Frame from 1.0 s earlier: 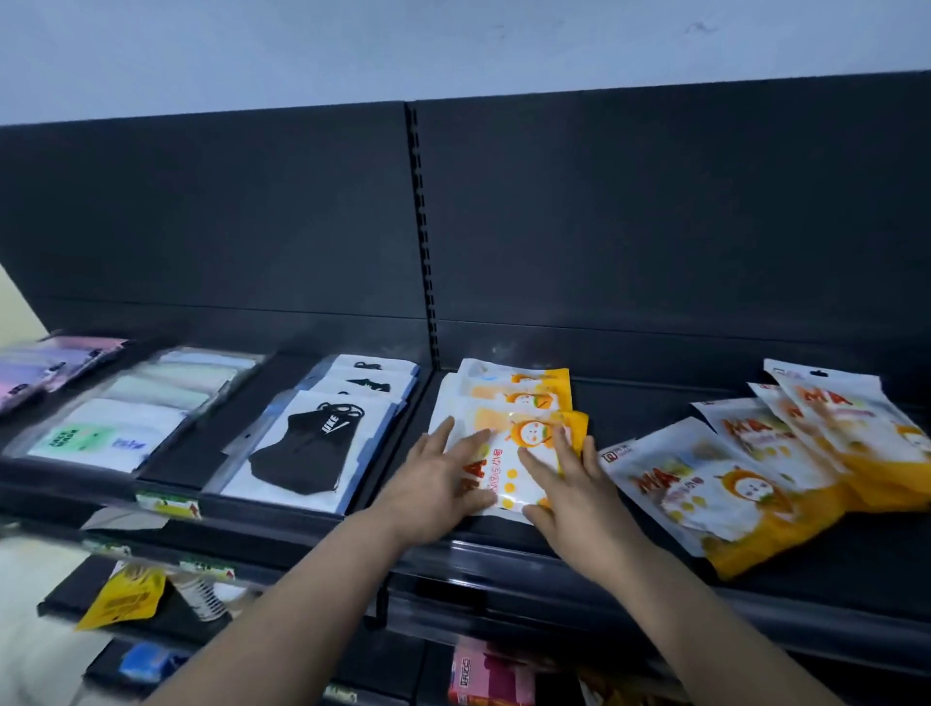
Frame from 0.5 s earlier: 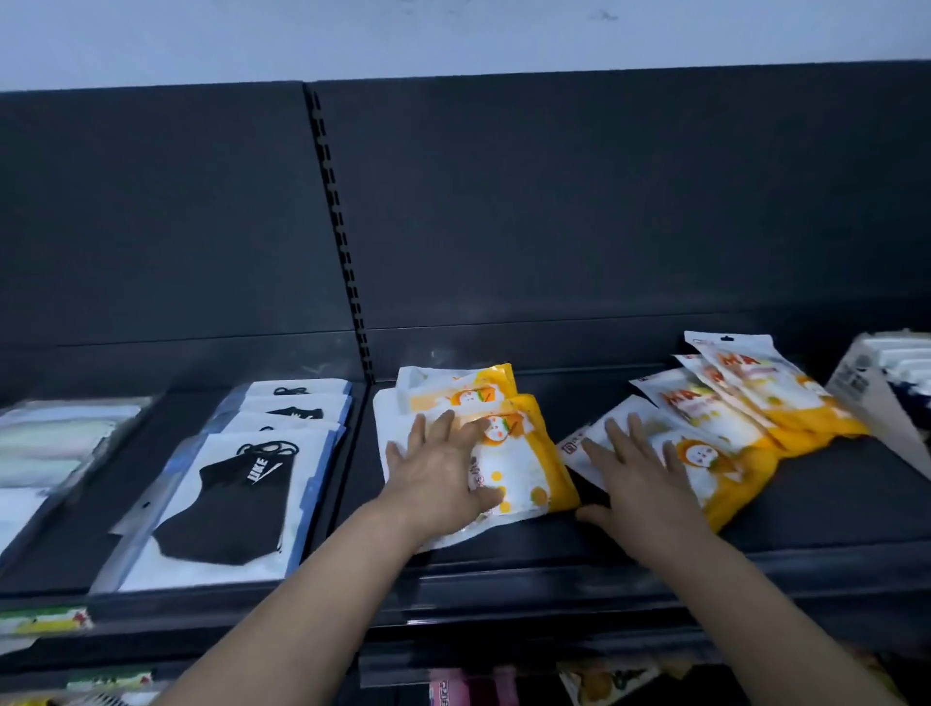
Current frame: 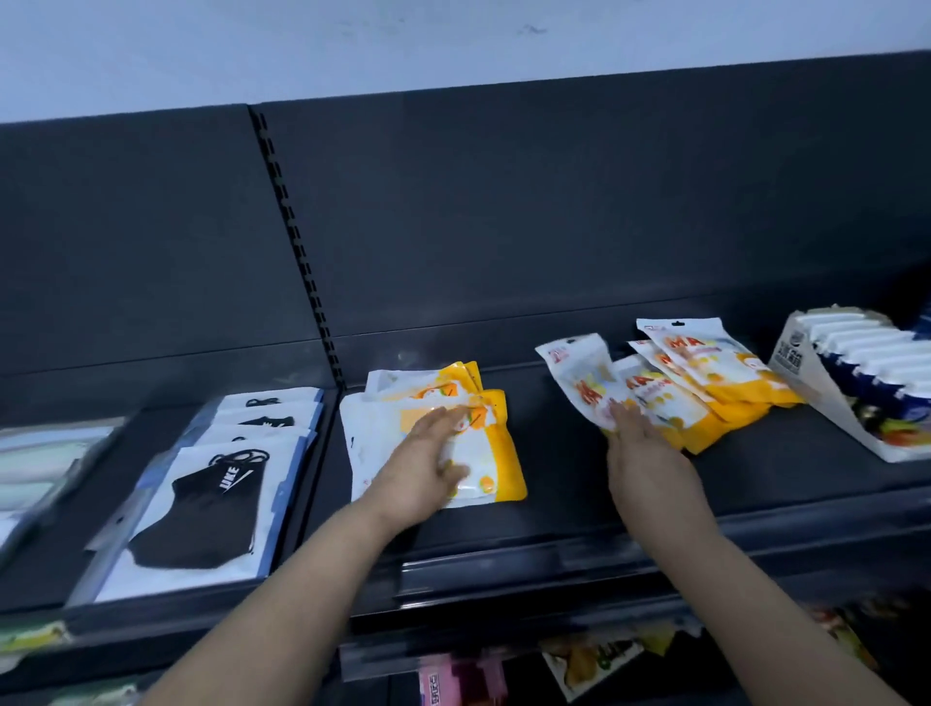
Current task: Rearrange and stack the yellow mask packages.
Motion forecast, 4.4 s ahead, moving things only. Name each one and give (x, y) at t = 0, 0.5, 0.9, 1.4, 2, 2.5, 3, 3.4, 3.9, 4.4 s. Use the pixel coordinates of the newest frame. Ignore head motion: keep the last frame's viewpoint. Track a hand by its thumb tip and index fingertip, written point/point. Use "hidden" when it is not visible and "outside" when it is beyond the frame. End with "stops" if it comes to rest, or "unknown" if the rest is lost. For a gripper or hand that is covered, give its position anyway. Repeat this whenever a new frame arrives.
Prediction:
yellow and white mask package: (604, 396) (436, 472) (412, 486) (419, 483) (426, 479) (430, 487) (432, 491) (409, 482) stops
stack of yellow mask packages: (432, 434) (409, 411) (404, 404) (418, 405) (408, 392) (400, 391) (410, 389) (420, 397) stops
yellow and white mask package: (669, 405) (669, 405) (669, 405) (669, 405) (669, 405) (669, 405) (669, 405) (654, 398) (623, 408) (604, 393)
yellow and white mask package: (691, 383) (691, 383) (691, 383) (691, 383) (691, 383) (691, 383) (691, 383) (675, 370) (691, 330) (691, 340)
yellow and white mask package: (716, 361) (716, 361) (716, 361) (716, 361) (716, 361) (716, 361) (716, 361) (712, 358) (696, 309) (698, 299)
left hand: (464, 458)/(463, 405) (425, 516)/(366, 439) (411, 474)/(357, 421) (416, 454)/(368, 424) (436, 474)/(372, 406) (448, 492)/(424, 398) (469, 419)/(438, 367) (610, 403)/(616, 376) (673, 443)/(654, 401) (630, 380)/(585, 342)
right hand: (622, 454)/(620, 405) (449, 491)/(479, 422) (434, 504)/(476, 410) (442, 456)/(519, 395) (448, 386)/(455, 376) (422, 387)/(423, 365) (468, 374)/(464, 360) (675, 390)/(697, 343) (770, 333)/(753, 286) (777, 336)/(751, 288)

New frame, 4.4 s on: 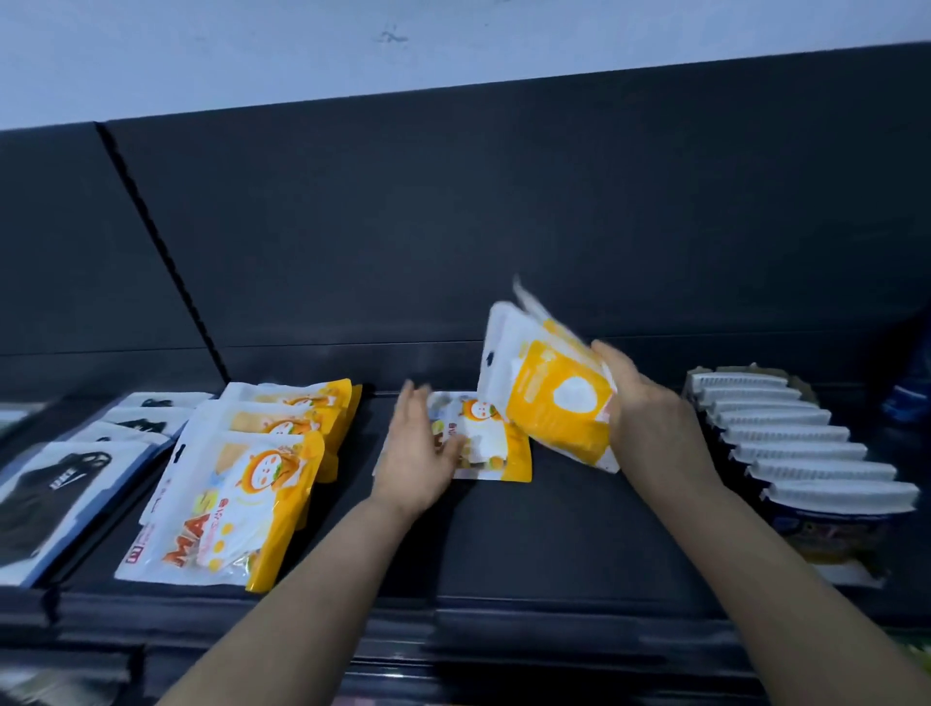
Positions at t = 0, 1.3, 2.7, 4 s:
yellow and white mask package: (465, 437) (453, 397) stops
yellow and white mask package: (550, 390) (453, 456) (453, 430) (453, 430)
yellow and white mask package: (564, 344) (559, 375) (402, 528) (394, 551)
left hand: (465, 429)/(430, 380) (437, 501)/(461, 464) (327, 442)/(351, 397) (156, 496)/(172, 468)
right hand: (626, 400)/(599, 339) (599, 407)/(582, 385) (389, 471)/(395, 423) (193, 526)/(207, 487)

